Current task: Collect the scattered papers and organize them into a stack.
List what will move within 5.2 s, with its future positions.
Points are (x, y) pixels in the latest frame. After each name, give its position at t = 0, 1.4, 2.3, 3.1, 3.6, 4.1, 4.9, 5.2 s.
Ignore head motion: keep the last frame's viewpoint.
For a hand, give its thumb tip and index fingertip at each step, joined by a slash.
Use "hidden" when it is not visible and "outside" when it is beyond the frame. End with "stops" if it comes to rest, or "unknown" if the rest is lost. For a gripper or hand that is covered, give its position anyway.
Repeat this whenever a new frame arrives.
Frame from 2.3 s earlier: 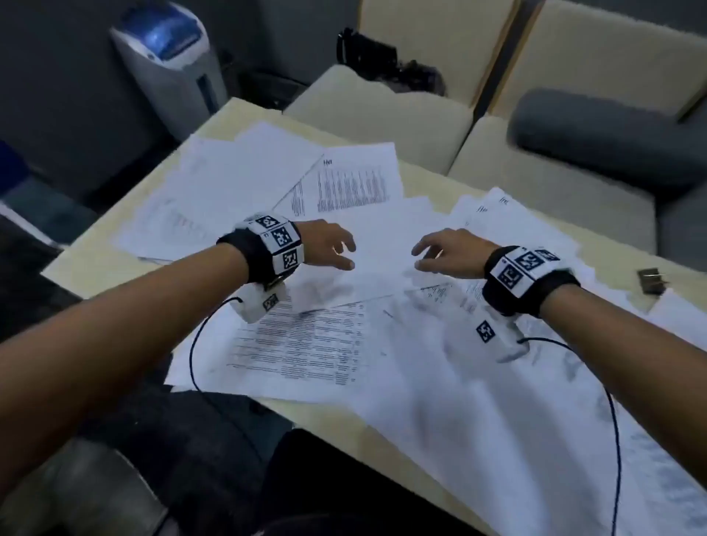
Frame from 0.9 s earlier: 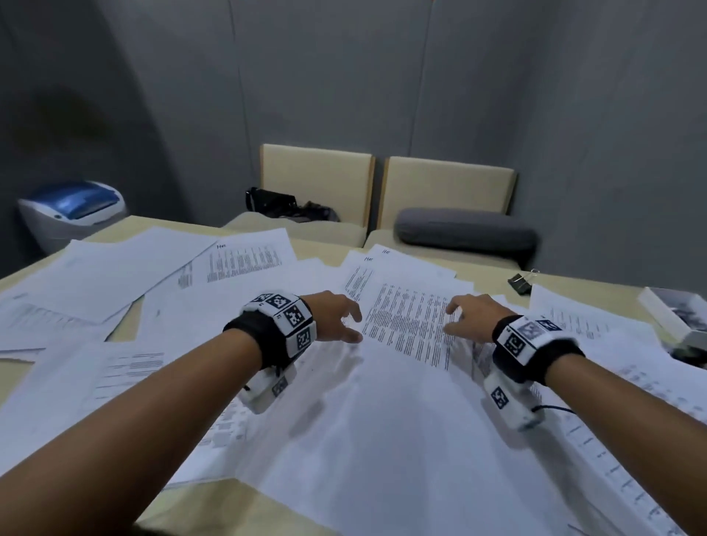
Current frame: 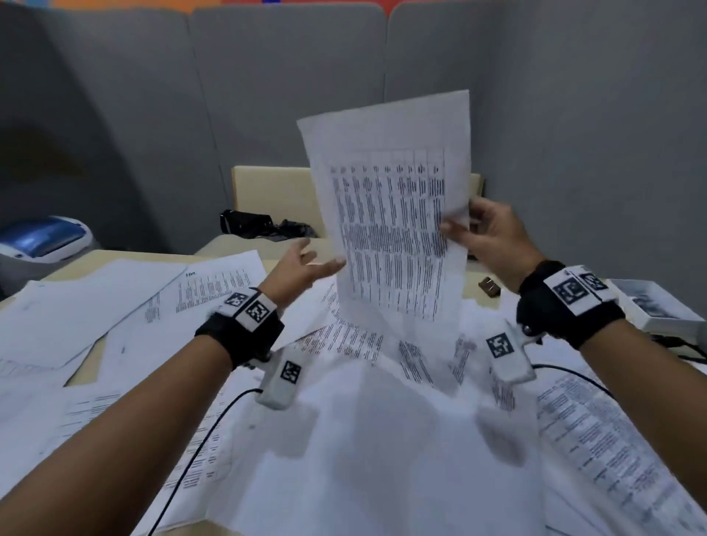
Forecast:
stack of printed papers: (389, 227) (244, 352) (282, 258) (327, 252) (252, 310) (214, 344) (245, 339) (240, 315)
blank-backed paper sheets: (387, 453) (444, 316) (385, 181) hidden hidden hidden hidden hidden
printed sheet marked HR: (370, 337) (370, 337) (370, 337) (370, 337) (370, 337) (352, 316) (383, 228) (330, 296)
left hand: (347, 259)/(314, 240) (203, 326)/(211, 328) (237, 272)/(241, 258) (298, 264)/(299, 265) (203, 282)/(196, 290) (174, 320)/(167, 327) (220, 311)/(206, 314) (253, 286)/(253, 296)
right hand: (439, 229)/(437, 211) (474, 281)/(474, 274) (352, 258)/(408, 209) (348, 283)/(356, 283) (408, 338)/(407, 332) (364, 329)/(387, 334) (430, 214)/(429, 228) (388, 281)/(383, 290)

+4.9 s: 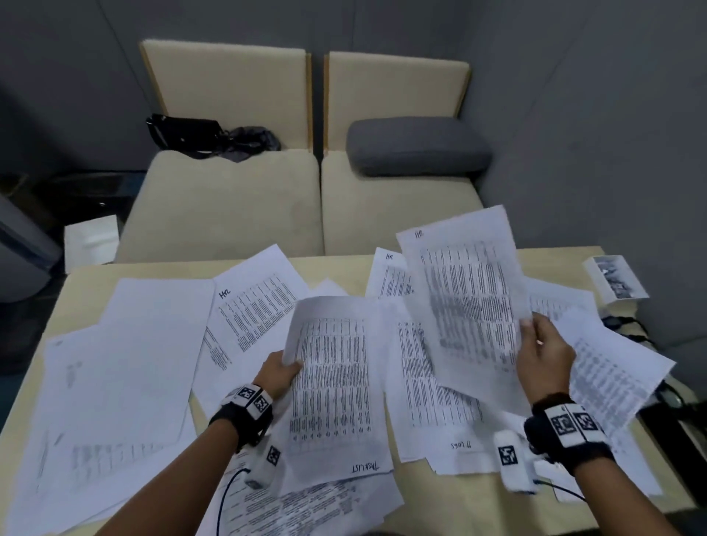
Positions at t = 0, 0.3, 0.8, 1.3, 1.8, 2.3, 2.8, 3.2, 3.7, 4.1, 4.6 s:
stack of printed papers: (334, 381) (338, 378) (427, 303) (427, 342) (411, 325) (331, 382) (335, 386) (342, 379) (358, 305) (421, 299) (381, 319)
printed sheet marked HR: (468, 304) (417, 356) (426, 302) (426, 342) (411, 325) hidden hidden hidden hidden hidden hidden
printed sheet marked IT Logs: (433, 392) (433, 392) (433, 392) (433, 392) (433, 392) (433, 392) (424, 382) (478, 292) (410, 347) (417, 298) hidden
left hand: (302, 361)/(295, 372) (343, 352)/(343, 359) (412, 300)/(394, 291) (407, 341)/(395, 314) (381, 339)/(371, 351) (293, 393)/(291, 401) (297, 398)/(300, 404) (308, 388)/(308, 392) (360, 334)/(382, 356) (386, 320)/(386, 312) (342, 329)/(345, 333)
right hand: (527, 319)/(518, 318) (473, 351)/(465, 352) (448, 316)/(453, 297) (447, 348)/(451, 336) (452, 360)/(450, 356) (471, 369)/(485, 351) (453, 373)/(457, 371) (516, 295)/(514, 288) (445, 346)/(448, 327) (446, 315)/(454, 291) (452, 368)/(450, 339)

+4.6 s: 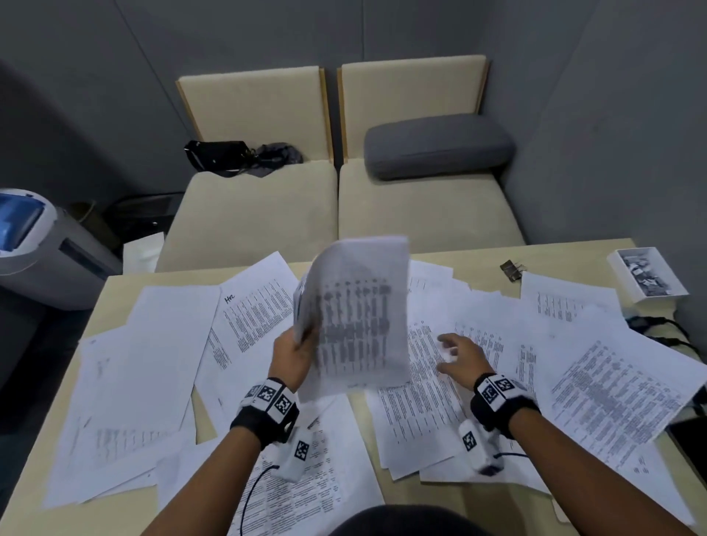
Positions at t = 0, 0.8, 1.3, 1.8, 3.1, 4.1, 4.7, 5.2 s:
stack of printed papers: (353, 318) (335, 403) (363, 362) (392, 299) (243, 406) (302, 401) (309, 394) (319, 367)
printed sheet marked HR: (420, 392) (433, 308) (381, 353) (386, 301) hidden hidden hidden hidden
blank-backed printed sheet: (328, 295) (328, 295) (328, 295) (328, 295) (328, 295) (290, 303) (305, 381) (319, 367)
left hand: (314, 328)/(318, 333) (298, 389)/(295, 397) (335, 362)/(337, 361) (349, 294)/(352, 296) (205, 404)/(202, 418) (274, 392)/(264, 400) (283, 392)/(276, 395) (294, 366)/(291, 366)
right hand: (436, 369)/(437, 340) (471, 306)/(478, 299) (410, 349)/(417, 349) (406, 310)/(427, 280) (380, 346)/(379, 330) (355, 333)/(324, 331) (351, 430)/(336, 403) (331, 358)/(363, 338)

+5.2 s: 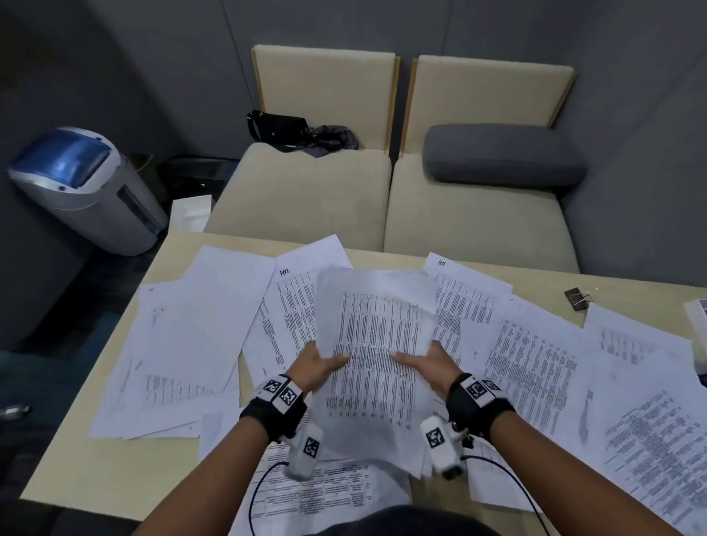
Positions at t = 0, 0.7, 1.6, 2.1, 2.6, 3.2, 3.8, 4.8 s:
stack of printed papers: (373, 359) (197, 461) (315, 398) (401, 381) (461, 302) (442, 331) (438, 354) (239, 488)
printed table sheets: (320, 488) (320, 488) (451, 341) (431, 382) (467, 307) hidden hidden hidden
left hand: (351, 353)/(347, 352) (157, 467)/(156, 476) (285, 389)/(278, 384) (372, 358)/(381, 365) (421, 320)/(420, 310) (425, 326)/(411, 326) (403, 333)/(400, 317) (191, 485)/(184, 498)
right hand: (388, 353)/(417, 339) (346, 454)/(340, 394) (501, 373)/(508, 353) (457, 387)/(465, 375) (466, 340)/(480, 316) (461, 317)/(464, 244) (442, 314)/(440, 311) (345, 458)/(343, 405)

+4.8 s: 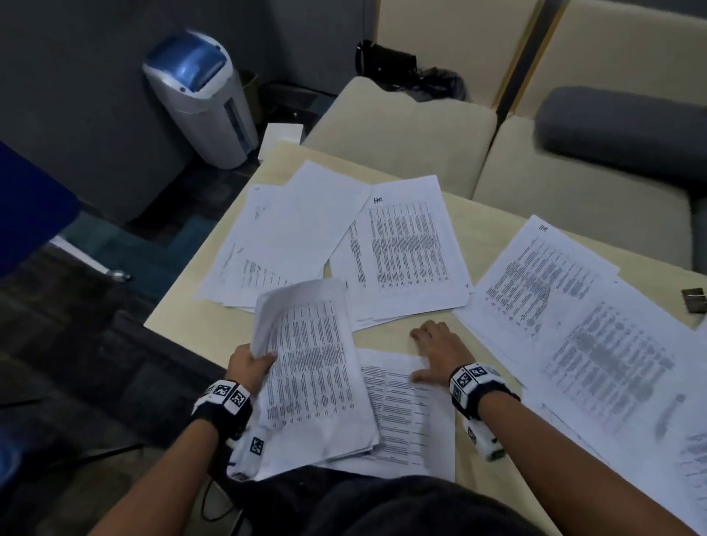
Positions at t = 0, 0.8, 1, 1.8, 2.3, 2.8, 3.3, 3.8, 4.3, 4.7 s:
stack of printed papers: (312, 370) (360, 315) (369, 307) (386, 285) (369, 283) (375, 290) (403, 303) (408, 292) (493, 316) (579, 252)
printed table sheet: (398, 414) (512, 233) (451, 264) (390, 266) hidden hidden hidden hidden hidden hidden
printed sheets marked HR: (403, 249) (403, 249) (403, 249) (403, 249) (421, 205) (505, 217) (524, 250) (499, 293) (531, 305) (645, 237)
left hand: (275, 354)/(268, 362) (332, 293)/(323, 300) (370, 277)/(364, 273) (364, 264)/(360, 260) (345, 272)/(343, 263) (353, 277)/(352, 268) (386, 286)/(380, 278) (421, 285)/(428, 276) (446, 240)/(465, 264) (532, 232)/(542, 209)
right hand: (408, 375)/(414, 332) (565, 284)/(565, 280) (498, 308)/(503, 302) (469, 268)/(473, 265) (432, 244)/(446, 238) (533, 265)/(541, 257) (548, 291)/(559, 286) (522, 321)/(527, 315) (545, 313)/(546, 311) (619, 271)/(627, 269)

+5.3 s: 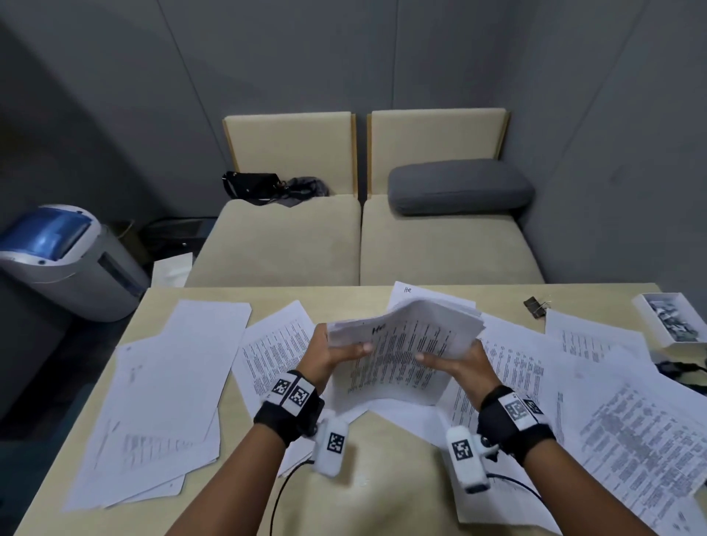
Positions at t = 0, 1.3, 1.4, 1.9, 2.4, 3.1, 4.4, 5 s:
stack of printed papers: (400, 354) (390, 312) (384, 335) (383, 351) (340, 363) (253, 430) (288, 408) (309, 413)
printed table sheet: (274, 356) (274, 356) (274, 356) (274, 356) (274, 356) (298, 370) (332, 287) (304, 408)
left hand: (371, 350)/(371, 329) (321, 313)/(320, 297) (334, 344)/(330, 332) (330, 345)/(334, 339) (320, 351)/(315, 364) (218, 427)/(213, 438) (258, 402)/(252, 413) (289, 392)/(274, 410)
right hand: (415, 359)/(429, 331) (445, 333)/(460, 308) (432, 360)/(450, 342) (433, 356)/(436, 336) (378, 319)/(357, 310) (315, 369)/(332, 343) (365, 296)/(386, 253) (340, 401)/(350, 375)

